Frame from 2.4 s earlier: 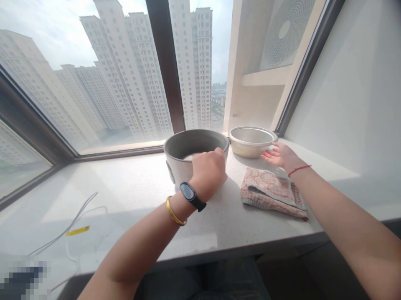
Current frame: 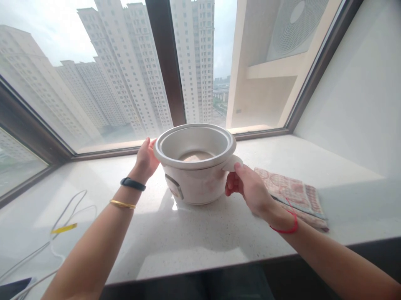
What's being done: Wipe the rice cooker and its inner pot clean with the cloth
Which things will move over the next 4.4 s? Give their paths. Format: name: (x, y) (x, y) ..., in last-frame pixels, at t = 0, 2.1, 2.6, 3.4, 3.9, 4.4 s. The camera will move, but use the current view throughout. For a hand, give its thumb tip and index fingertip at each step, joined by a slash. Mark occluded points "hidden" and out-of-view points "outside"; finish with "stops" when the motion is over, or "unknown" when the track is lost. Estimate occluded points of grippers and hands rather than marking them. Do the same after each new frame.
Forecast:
white rice cooker body: (197, 177) (270, 135) stops
metal inner pot: (195, 146) (275, 114) stops
pink patterned cloth: (291, 197) (291, 197) (286, 174) (300, 176) stops
left hand: (149, 138)/(161, 138) (228, 187)/(230, 186) (191, 206)/(196, 200) (156, 173)/(158, 172) (157, 175)/(159, 174) (158, 176)/(160, 176)
right hand: (234, 160)/(231, 177) (299, 145)/(300, 151) (289, 181)/(275, 174) (242, 158)/(245, 157) (256, 163)/(272, 163) (259, 160)/(268, 161)

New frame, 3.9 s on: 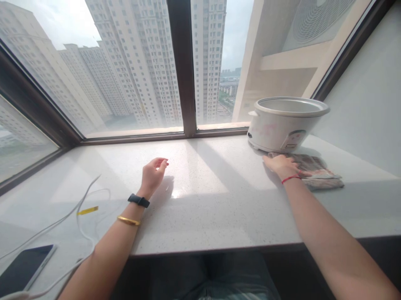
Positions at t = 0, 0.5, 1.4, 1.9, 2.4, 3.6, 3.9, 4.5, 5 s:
right hand: (265, 157)/(281, 158) (268, 154)/(277, 155) (250, 150)/(249, 155) (251, 151)/(252, 163) (250, 152)/(251, 163) stops

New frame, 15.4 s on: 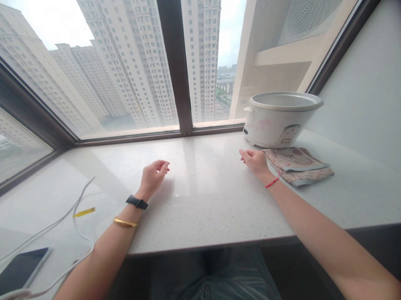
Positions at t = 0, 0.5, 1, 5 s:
left hand: (167, 164)/(169, 166) (167, 164)/(169, 166) (167, 164)/(169, 166) (97, 121)/(83, 112)
right hand: (240, 149)/(242, 161) (240, 149)/(242, 160) (240, 149)/(242, 160) (202, 154)/(200, 144)

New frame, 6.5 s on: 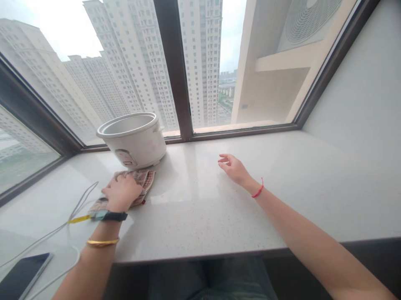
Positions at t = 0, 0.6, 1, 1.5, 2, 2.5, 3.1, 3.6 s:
pink patterned cloth: (127, 191) (117, 192) stops
left hand: (142, 180)/(134, 175) (157, 163)/(160, 166) (160, 162)/(157, 153) (163, 161)/(153, 148) (162, 163)/(159, 153) (167, 164)/(169, 164) stops
right hand: (220, 163)/(219, 156) (236, 153)/(233, 155) stops

